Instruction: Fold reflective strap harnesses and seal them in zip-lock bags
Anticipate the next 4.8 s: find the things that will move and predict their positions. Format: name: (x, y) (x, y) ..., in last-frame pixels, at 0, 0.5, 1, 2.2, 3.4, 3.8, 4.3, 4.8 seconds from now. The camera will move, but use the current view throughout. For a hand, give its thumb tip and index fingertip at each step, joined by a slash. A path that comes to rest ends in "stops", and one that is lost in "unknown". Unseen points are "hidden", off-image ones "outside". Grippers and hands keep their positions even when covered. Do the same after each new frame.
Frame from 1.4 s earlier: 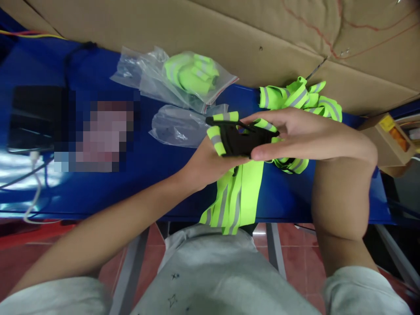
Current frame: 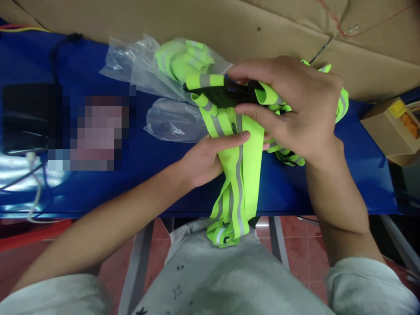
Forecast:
neon reflective strap harness: (236, 151) (228, 161) (234, 157) (227, 147) (222, 132) (215, 110) (194, 91) (204, 92)
left hand: (257, 132)/(263, 130) (243, 100)/(256, 123) (256, 124)/(264, 129) (219, 81)/(246, 86) (227, 107)/(229, 88) (210, 88)/(210, 60) (178, 58)/(179, 15) (184, 63)/(172, 5)
right hand: (245, 106)/(217, 86) (252, 125)/(214, 118) (246, 125)/(228, 94) (245, 108)/(212, 93) (240, 116)/(223, 115) (215, 186)/(228, 172) (235, 187)/(242, 178) (244, 183)/(245, 171)

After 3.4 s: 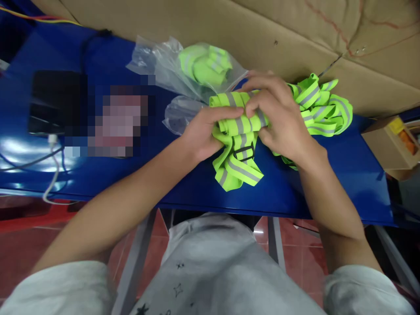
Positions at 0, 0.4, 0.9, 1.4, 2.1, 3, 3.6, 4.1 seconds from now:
neon reflective strap harness: (238, 131) (234, 110) (219, 92) (228, 94) (237, 106) (225, 94) (225, 96) (234, 102)
left hand: (245, 109)/(250, 92) (232, 91)/(236, 67) (209, 63)/(215, 27) (214, 67)/(209, 18) (231, 87)/(227, 33) (212, 63)/(223, 19) (216, 63)/(227, 25) (220, 77)/(223, 29)
right hand: (255, 118)/(241, 116) (224, 182)/(237, 170) (245, 183)/(251, 176) (251, 181)/(255, 170) (257, 178)/(241, 182) (269, 169)/(265, 165) (248, 196)/(238, 194) (270, 170)/(260, 180)

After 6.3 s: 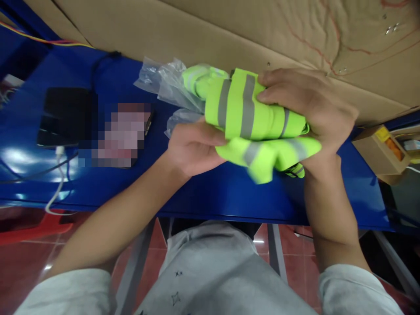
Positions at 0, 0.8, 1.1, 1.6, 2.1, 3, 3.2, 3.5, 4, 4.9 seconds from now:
neon reflective strap harness: (257, 118) (248, 122) (258, 96) (253, 139) (262, 152) (254, 169) (234, 193) (243, 199) (279, 132) (277, 130)
clear zip-lock bag: (180, 123) (180, 123) (180, 123) (180, 123) (180, 123) (180, 123) (180, 123) (180, 123) (180, 123) (213, 156)
left hand: (234, 125)/(241, 91) (246, 135)/(243, 106) (231, 99)/(251, 103) (266, 143)/(260, 129) (270, 170)/(272, 133) (221, 170)/(222, 137) (215, 174)/(219, 140) (214, 169)/(215, 135) (239, 176)/(246, 129) (226, 155)/(240, 155)
right hand: (274, 126)/(249, 102) (240, 133)/(239, 93) (254, 115)/(256, 76) (261, 162)/(251, 155) (277, 159)/(267, 123) (254, 168)/(247, 150) (234, 198)/(222, 176) (241, 198)/(230, 178) (287, 126)/(278, 120) (288, 124)/(279, 120)

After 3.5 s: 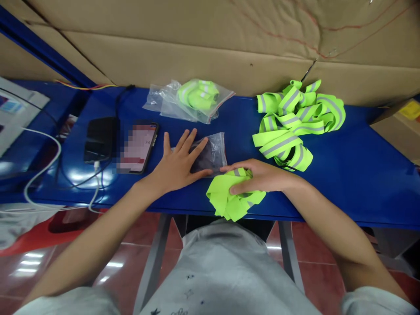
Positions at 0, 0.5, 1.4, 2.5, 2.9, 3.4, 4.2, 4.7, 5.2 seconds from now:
neon reflective strap harness: (233, 194) (263, 126) (261, 125) (258, 127) (253, 134) (245, 143) (238, 157) (235, 160) (233, 162)
clear zip-lock bag: (207, 153) (207, 153) (202, 156) (197, 159) (206, 156) (194, 147) (190, 152) (194, 155) (190, 157)
left hand: (211, 169)/(209, 138) (234, 174)/(236, 128) (221, 155)/(235, 154) (218, 150)/(223, 153) (218, 143)/(225, 144) (232, 168)/(232, 128) (228, 169)/(236, 128) (232, 179)/(235, 137) (235, 179)/(236, 142)
right hand: (229, 193)/(222, 176) (267, 119)/(264, 115) (267, 117)/(264, 115) (263, 120)/(262, 117) (254, 128)/(255, 125) (245, 138)/(251, 125) (235, 151)/(234, 141) (231, 158)/(231, 155) (230, 158)/(229, 156)

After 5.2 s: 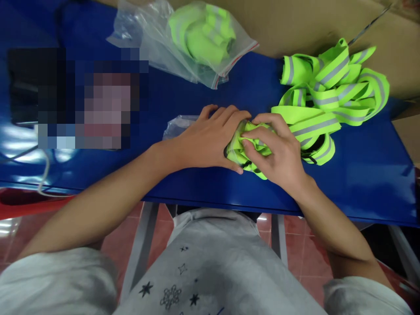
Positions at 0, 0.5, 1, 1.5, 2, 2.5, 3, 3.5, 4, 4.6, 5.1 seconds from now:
neon reflective strap harness: (248, 149) (243, 153) (245, 154) (239, 160) (236, 160) (239, 157) (234, 147) (229, 152) (226, 145) (197, 119) (214, 162)
clear zip-lock bag: (194, 136) (190, 139) (190, 143) (185, 143) (182, 135) (184, 132) (183, 128) (183, 124) (208, 136) (204, 126) (224, 153)
left hand: (243, 167)/(251, 121) (239, 169)/(246, 127) (236, 173)/(246, 126) (237, 171)/(252, 121) (231, 165)/(246, 128) (233, 160)/(257, 120) (235, 153)/(261, 101) (233, 158)/(267, 115) (234, 169)/(254, 112) (244, 158)/(270, 130) (247, 142)/(257, 120)
right hand: (245, 143)/(243, 140) (248, 147)/(242, 142) (243, 143)/(243, 135) (237, 150)/(231, 147) (233, 185)/(228, 152) (237, 170)/(228, 150) (248, 162)/(234, 143) (240, 161)/(230, 149) (242, 153)/(231, 145) (234, 171)/(223, 157) (256, 169)/(247, 166)

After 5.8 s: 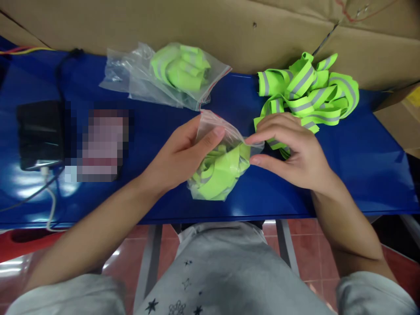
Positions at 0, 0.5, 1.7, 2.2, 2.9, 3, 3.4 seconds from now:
neon reflective strap harness: (220, 170) (229, 179) (229, 169) (230, 171) (236, 177) (237, 178) (242, 187)
clear zip-lock bag: (222, 157) (234, 166) (231, 156) (234, 157) (238, 164) (238, 165) (244, 174)
left hand: (230, 129)/(235, 135) (238, 144)/(245, 143) (234, 139)/(232, 126) (227, 133)/(234, 132) (231, 135)/(241, 136) (233, 138)/(242, 137) (241, 148)/(248, 140)
right hand: (250, 161)/(247, 147) (257, 165)/(253, 147) (267, 137)/(271, 142) (266, 140)/(271, 145) (262, 147)/(267, 151) (262, 148)/(266, 151) (259, 151)/(264, 154)

